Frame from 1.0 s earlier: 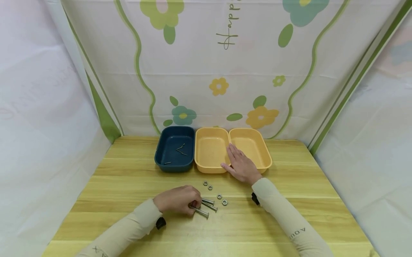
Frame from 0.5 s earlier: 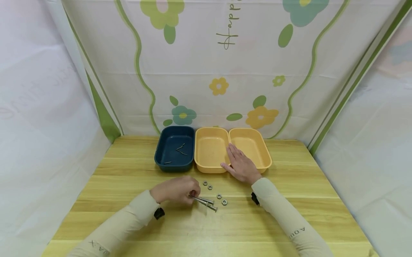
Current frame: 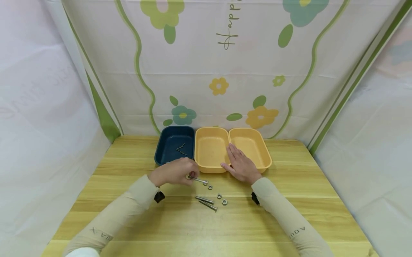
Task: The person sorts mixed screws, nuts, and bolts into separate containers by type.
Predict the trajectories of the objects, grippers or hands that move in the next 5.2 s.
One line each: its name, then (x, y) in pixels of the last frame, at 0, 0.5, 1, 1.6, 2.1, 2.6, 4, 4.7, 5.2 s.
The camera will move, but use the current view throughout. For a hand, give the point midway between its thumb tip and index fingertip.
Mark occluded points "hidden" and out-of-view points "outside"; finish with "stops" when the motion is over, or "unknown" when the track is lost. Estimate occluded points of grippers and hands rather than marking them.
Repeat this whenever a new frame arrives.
long silver bolt: (200, 181) (202, 164) (208, 155) (210, 153) (211, 152) (208, 140) stops
left hand: (193, 182) (194, 164) (202, 157) (203, 155) (206, 154) (209, 149) (199, 198) stops

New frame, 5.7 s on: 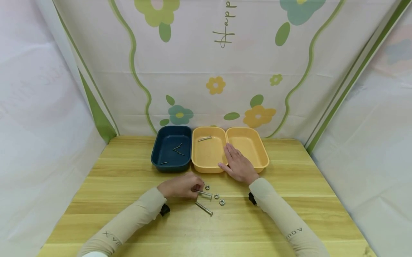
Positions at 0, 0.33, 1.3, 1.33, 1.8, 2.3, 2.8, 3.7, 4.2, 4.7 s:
long silver bolt: (203, 193) (202, 189) (200, 165) (201, 163) (203, 153) (205, 150) (200, 145) stops
left hand: (197, 195) (197, 191) (194, 165) (195, 164) (198, 155) (201, 152) (202, 148) (198, 160) (196, 175) (199, 194)

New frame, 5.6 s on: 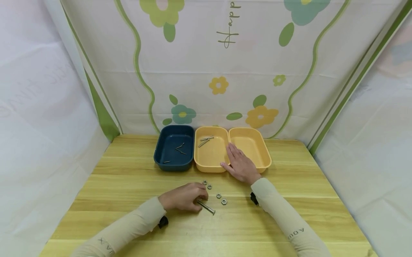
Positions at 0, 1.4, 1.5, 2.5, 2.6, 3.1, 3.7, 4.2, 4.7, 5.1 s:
long silver bolt: (207, 207) (205, 190) (205, 186) (207, 156) (207, 153) (209, 148) (207, 149) (205, 145) stops
left hand: (204, 208) (201, 192) (201, 188) (202, 158) (202, 156) (204, 151) (204, 151) (204, 149) (201, 156) (202, 170)

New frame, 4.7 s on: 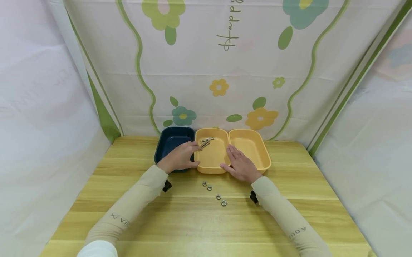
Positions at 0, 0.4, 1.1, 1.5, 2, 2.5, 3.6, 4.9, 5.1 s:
silver hex nut: (205, 184) (205, 184) (205, 184) (205, 184) (204, 184) (200, 188) (214, 176) (237, 154) (234, 155)
left hand: (201, 158) (202, 171) (202, 187) (204, 187) (206, 188) (201, 195) (214, 182) (238, 157) (240, 151)
right hand: (225, 157) (231, 154) (258, 155) (261, 158) unknown

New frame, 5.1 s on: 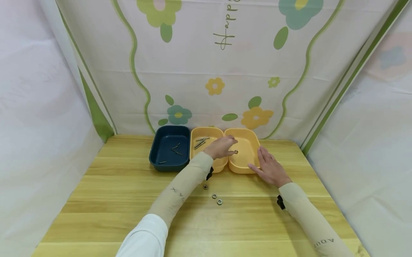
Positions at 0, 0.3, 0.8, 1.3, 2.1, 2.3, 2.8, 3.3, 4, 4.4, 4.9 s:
silver hex nut: (205, 186) (205, 186) (205, 186) (205, 186) (205, 186) (205, 186) (205, 187) (204, 191) (211, 185) (222, 173) (230, 159)
left hand: (236, 150) (233, 147) (220, 155) (211, 174) (205, 190) (204, 191) (206, 192) (204, 196) (211, 190) (221, 178) (229, 161)

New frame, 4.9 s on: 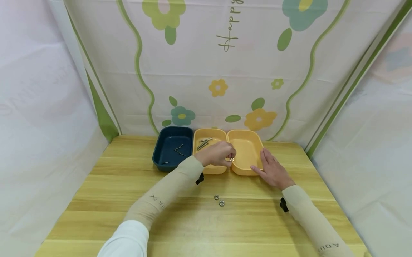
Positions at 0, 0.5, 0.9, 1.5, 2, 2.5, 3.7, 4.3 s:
silver hex nut: (232, 159) (237, 154) (247, 163) stops
silver hex nut: (216, 197) (216, 197) (216, 197) (216, 197) (216, 197) (216, 197) (215, 198) (222, 184)
left hand: (231, 162) (237, 156) (239, 154) (231, 157) (224, 178) (218, 196) (215, 204) (221, 189)

